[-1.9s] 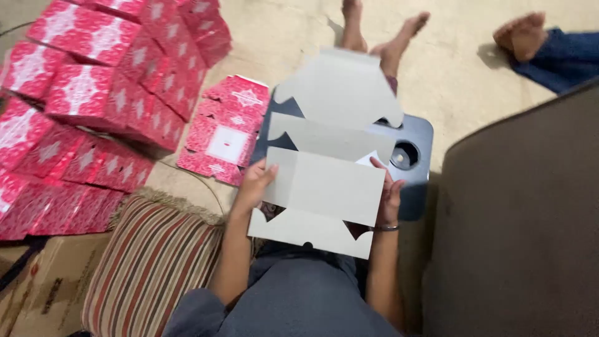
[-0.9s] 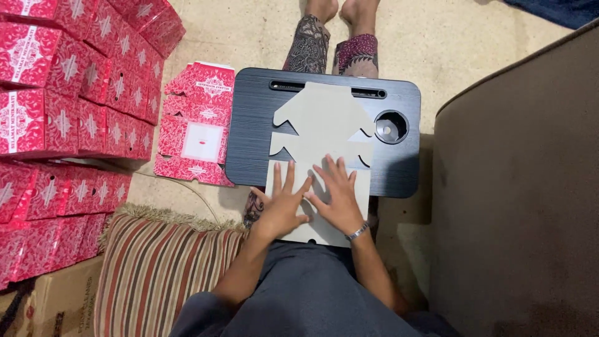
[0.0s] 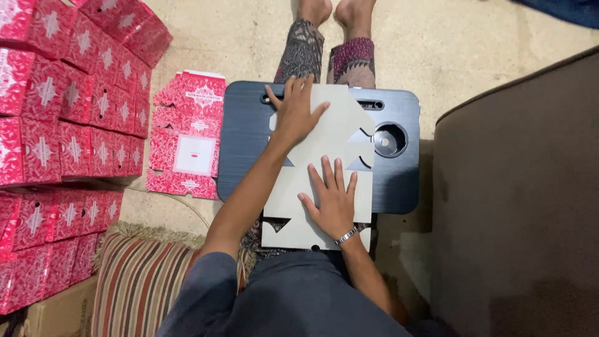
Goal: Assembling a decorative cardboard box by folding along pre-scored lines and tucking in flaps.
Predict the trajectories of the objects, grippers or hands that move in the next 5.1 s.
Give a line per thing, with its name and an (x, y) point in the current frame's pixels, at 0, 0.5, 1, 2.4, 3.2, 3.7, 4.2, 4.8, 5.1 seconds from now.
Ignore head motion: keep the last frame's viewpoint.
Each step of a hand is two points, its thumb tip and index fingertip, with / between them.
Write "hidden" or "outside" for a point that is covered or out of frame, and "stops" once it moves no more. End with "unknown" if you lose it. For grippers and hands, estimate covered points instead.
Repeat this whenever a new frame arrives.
pink patterned cardboard box blank with plain grey inside: (321, 166) (320, 164) (319, 163) (313, 179) (315, 181) (320, 175) (310, 173) (312, 178) (310, 179)
left hand: (326, 104)/(311, 78) (317, 98)/(314, 78) (315, 97)/(314, 79) (299, 158)/(304, 130) (317, 196)/(311, 147) (296, 145)/(315, 136) (286, 202)/(310, 193) (300, 216)/(300, 197) (291, 160)/(294, 137)
right hand: (299, 195)/(309, 167) (299, 194)/(310, 165) (299, 192)/(309, 162) (298, 146)/(303, 126) (331, 158)/(345, 128) (297, 237)/(299, 204) (307, 241)/(301, 209) (292, 171)/(292, 143) (293, 165)/(290, 142)

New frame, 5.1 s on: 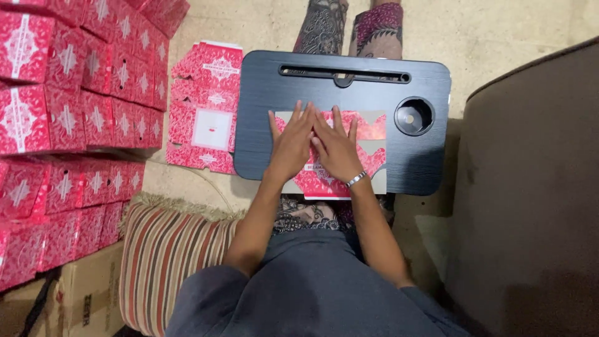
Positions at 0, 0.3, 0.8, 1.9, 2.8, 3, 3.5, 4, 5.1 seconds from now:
pink patterned cardboard box blank with plain grey inside: (329, 154) (329, 152) (329, 152) (346, 136) (331, 106) (332, 107) (332, 106) (332, 104) (324, 134)
left hand: (310, 133)/(314, 108) (312, 131)/(315, 107) (315, 130)/(316, 106) (290, 96)/(290, 100) (332, 186)/(342, 165) (335, 191)/(341, 165) (337, 194)/(337, 156) (340, 196)/(337, 157) (333, 211)/(348, 219)
right hand: (311, 139)/(310, 114) (313, 137)/(313, 112) (345, 134)/(345, 111) (351, 191)/(352, 180) (342, 144)/(340, 137) (342, 170)/(332, 151) (346, 188)/(340, 163) (364, 176)/(373, 153) (357, 184)/(404, 144)

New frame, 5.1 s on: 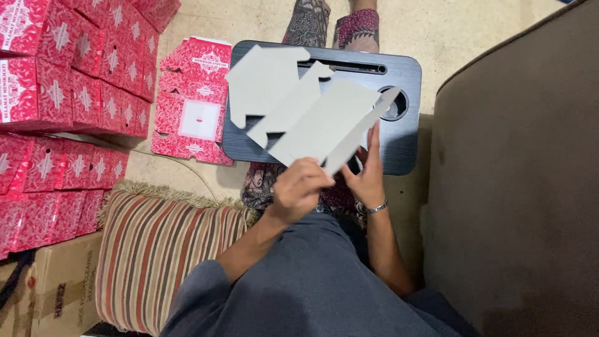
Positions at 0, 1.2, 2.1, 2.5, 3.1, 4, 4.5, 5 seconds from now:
pink patterned cardboard box blank with plain grey inside: (309, 110) (277, 135) (275, 134) (276, 132) (291, 140) stops
left hand: (318, 180)/(332, 185) (340, 153)/(334, 124) (335, 153)/(329, 113) (326, 146)/(333, 112) (324, 110)/(327, 87) (302, 137)/(301, 134) (299, 135)/(301, 135) (307, 134)/(302, 130)
right hand: (340, 162)/(381, 121) (347, 108)/(347, 84) (340, 126)/(355, 107) (328, 132)/(330, 109) (331, 142)/(344, 118) (301, 128)/(301, 115) (297, 135)/(296, 116) (333, 135)/(331, 116)

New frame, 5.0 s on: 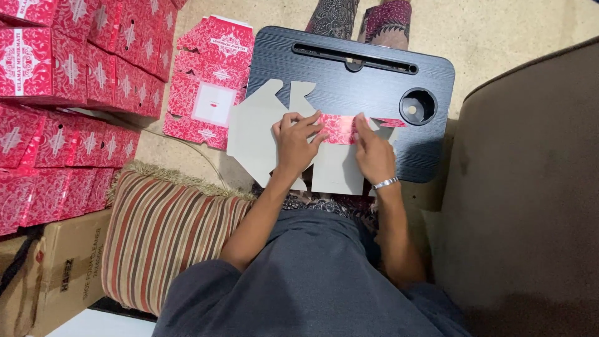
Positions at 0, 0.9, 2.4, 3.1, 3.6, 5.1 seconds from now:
pink patterned cardboard box blank with plain grey inside: (312, 139) (319, 136) (318, 142) (320, 140) (345, 141) (359, 137)
left hand: (328, 133)/(323, 128) (322, 125)/(325, 76) (296, 129)/(302, 119) (290, 116)/(289, 96) (295, 112)/(293, 96) (297, 138)/(293, 121)
right hand: (355, 137)/(355, 116) (326, 140)/(331, 120) (297, 129)/(298, 103) (305, 132)/(307, 111) (331, 130)/(330, 112) (302, 126)/(299, 111)

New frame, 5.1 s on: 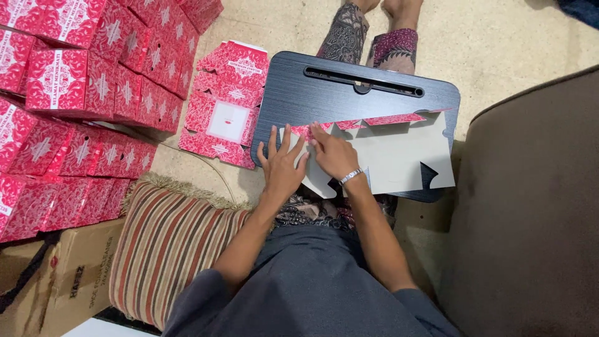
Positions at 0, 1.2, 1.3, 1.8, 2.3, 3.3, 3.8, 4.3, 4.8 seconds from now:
left hand: (307, 154)/(304, 138) (317, 175)/(305, 139) (314, 164)/(305, 139) (311, 157)/(306, 143) (310, 156)/(306, 143) (313, 156)/(323, 144) (314, 153)/(319, 147) (326, 158)/(319, 141) (327, 157)/(333, 132)
right hand: (312, 143)/(310, 129) (325, 140)/(320, 122) (325, 141)/(320, 124) (307, 194)/(301, 174) (301, 195)/(295, 175) (327, 190)/(326, 168) (297, 193)/(294, 174) (333, 212)/(339, 194) (334, 188)/(343, 165)

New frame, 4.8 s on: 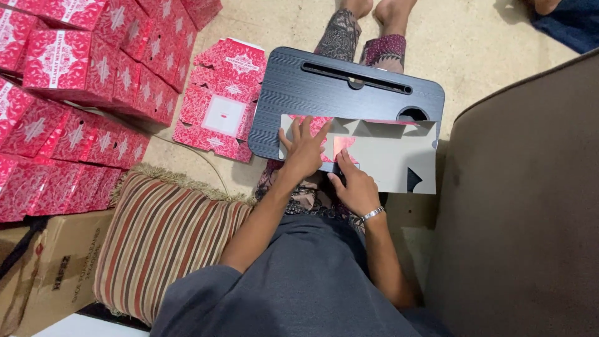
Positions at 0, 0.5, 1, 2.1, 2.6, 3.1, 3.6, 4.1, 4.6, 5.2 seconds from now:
pink patterned cardboard box blank with plain grey inside: (358, 151) (358, 151) (359, 150) (343, 138) (330, 136) stops
left hand: (322, 149)/(328, 124) (336, 142)/(330, 122) (337, 143)/(332, 123) (317, 139)/(310, 114) (319, 131)/(301, 116) (318, 137)/(301, 115) (317, 140)/(307, 107) (332, 145)/(328, 133) (335, 145)/(334, 135) (335, 144)/(333, 136)
right hand: (330, 176)/(338, 155) (329, 172)/(332, 149) (327, 183)/(330, 162) (329, 176)/(335, 153) (306, 191)/(309, 164) (341, 197)/(339, 179) (336, 170)/(343, 148) (335, 168)/(344, 147) (331, 176)/(330, 158) (369, 173)/(367, 156)

